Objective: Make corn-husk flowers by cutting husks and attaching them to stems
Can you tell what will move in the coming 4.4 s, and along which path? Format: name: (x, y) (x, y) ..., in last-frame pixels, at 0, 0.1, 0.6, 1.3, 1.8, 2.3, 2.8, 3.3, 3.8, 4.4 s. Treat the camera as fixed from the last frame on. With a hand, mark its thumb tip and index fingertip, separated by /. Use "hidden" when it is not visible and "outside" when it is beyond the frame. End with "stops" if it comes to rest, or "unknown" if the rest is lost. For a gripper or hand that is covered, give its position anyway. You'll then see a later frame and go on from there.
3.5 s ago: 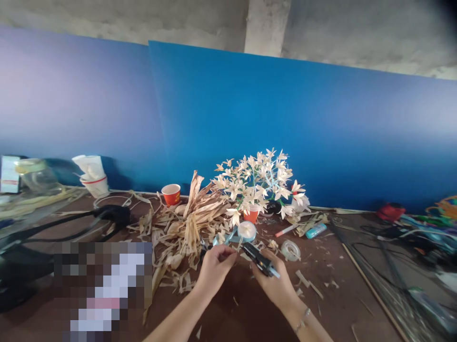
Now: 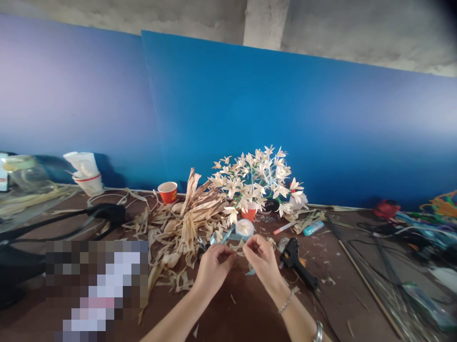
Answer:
small corn-husk flower on a stem: (239, 247) (239, 247) (237, 248) (245, 255) (242, 247) (240, 248) (243, 254) stops
left hand: (232, 256)/(234, 258) (232, 255)/(235, 259) (232, 256)/(235, 259) (244, 267)/(241, 271) (240, 255)/(241, 251) (239, 256)/(240, 258) (243, 260)/(244, 262) (242, 260)/(243, 262) (242, 257)/(242, 261) (240, 256)/(240, 260)

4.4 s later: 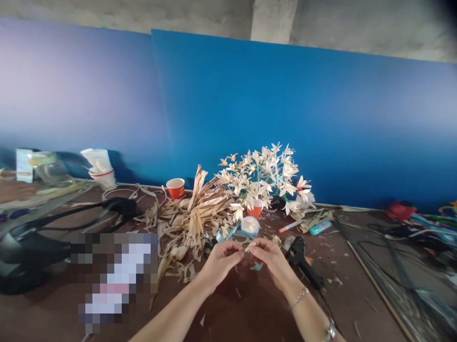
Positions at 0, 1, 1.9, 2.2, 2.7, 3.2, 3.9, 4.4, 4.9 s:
black hot glue gun: (301, 259) (301, 259) (286, 248) (257, 261) (255, 262) (255, 261) (291, 251) (299, 260) (299, 260)
small corn-husk flower on a stem: (247, 249) (249, 248) (237, 234) (238, 237) (238, 237) (238, 237) (236, 233) (238, 234) (239, 236)
left hand: (245, 252)/(245, 256) (247, 252)/(246, 257) (238, 241)/(236, 246) (239, 243)/(236, 247) (240, 242)/(235, 248) (240, 242)/(235, 247) (235, 241)/(234, 244) (238, 242)/(236, 247) (240, 244)/(236, 249)
right hand: (249, 247)/(250, 253) (255, 240)/(252, 248) (285, 253)/(283, 247) (261, 266)/(259, 265) (261, 266)/(256, 262) (262, 266)/(257, 263) (299, 266)/(299, 254) (264, 255)/(264, 255) (254, 242)/(253, 247)

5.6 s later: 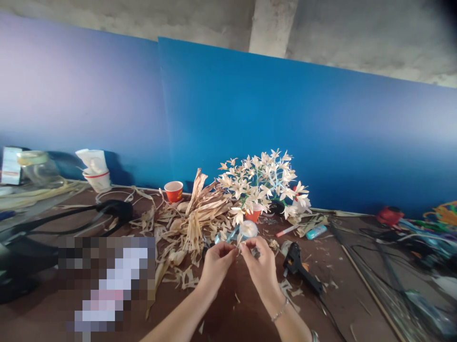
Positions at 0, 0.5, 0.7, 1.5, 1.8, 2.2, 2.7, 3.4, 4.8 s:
small corn-husk flower on a stem: (239, 243) (240, 242) (240, 242) (241, 246) (242, 245) (242, 244) (246, 250) stops
left hand: (240, 248)/(237, 255) (238, 249)/(236, 255) (238, 251)/(237, 255) (240, 253)/(238, 258) (241, 252)/(239, 258) (242, 250)/(239, 256) (246, 254)/(242, 256) (244, 254)/(242, 259) (248, 258)/(243, 254)
right hand: (245, 245)/(244, 249) (249, 245)/(247, 247) (250, 246)/(244, 244) (248, 248)/(245, 252) (248, 248)/(245, 251) (248, 246)/(248, 241) (250, 244)/(250, 249) stops

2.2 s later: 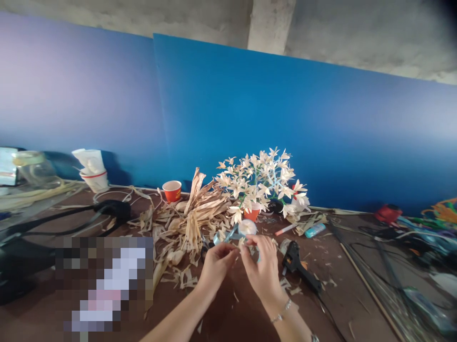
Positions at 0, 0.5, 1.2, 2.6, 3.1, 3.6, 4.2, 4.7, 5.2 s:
left hand: (240, 250)/(237, 255) (244, 254)/(241, 255) (243, 253)/(241, 258) (246, 257)/(242, 253) (242, 257)/(244, 257) (243, 259)/(245, 258) (244, 262)/(247, 262) (244, 257)/(245, 263) (241, 254)/(240, 257)
right hand: (246, 245)/(247, 240) (248, 244)/(249, 248) (249, 245)/(250, 248) (250, 245)/(251, 249) (249, 244)/(251, 249) (249, 244)/(250, 249) (249, 244)/(250, 249) (250, 242)/(251, 248) (263, 238)/(260, 238)

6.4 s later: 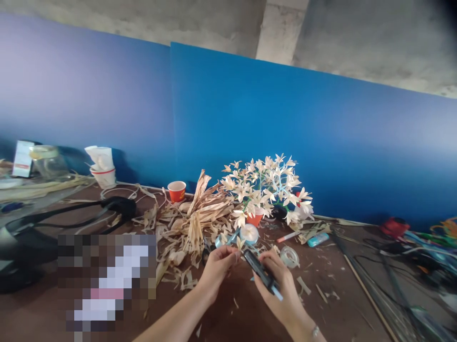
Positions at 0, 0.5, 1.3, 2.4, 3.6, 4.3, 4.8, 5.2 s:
black hot glue gun: (261, 271) (259, 271) (260, 271) (296, 268) stops
right hand: (259, 272)/(257, 272) (263, 275)/(258, 273) (264, 277)/(260, 275) (272, 265)/(262, 263) (243, 248)/(244, 252) (244, 250)/(244, 252) (245, 249)/(244, 254) (256, 244)/(253, 240)

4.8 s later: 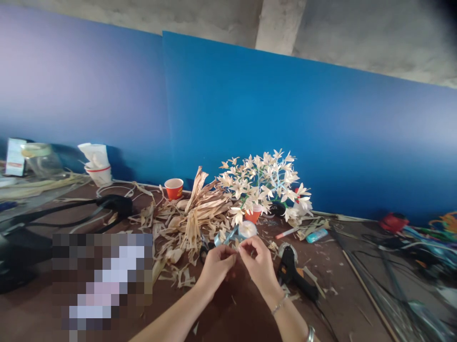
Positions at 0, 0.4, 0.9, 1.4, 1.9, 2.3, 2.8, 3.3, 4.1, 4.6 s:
right hand: (243, 246)/(241, 251) (253, 241)/(251, 237) (249, 242)/(248, 247) (245, 244)/(245, 250) (249, 243)/(246, 242) (240, 253)/(240, 249) (244, 248)/(243, 251) (244, 252)/(245, 241) (252, 246)/(248, 243) (250, 243)/(250, 253)

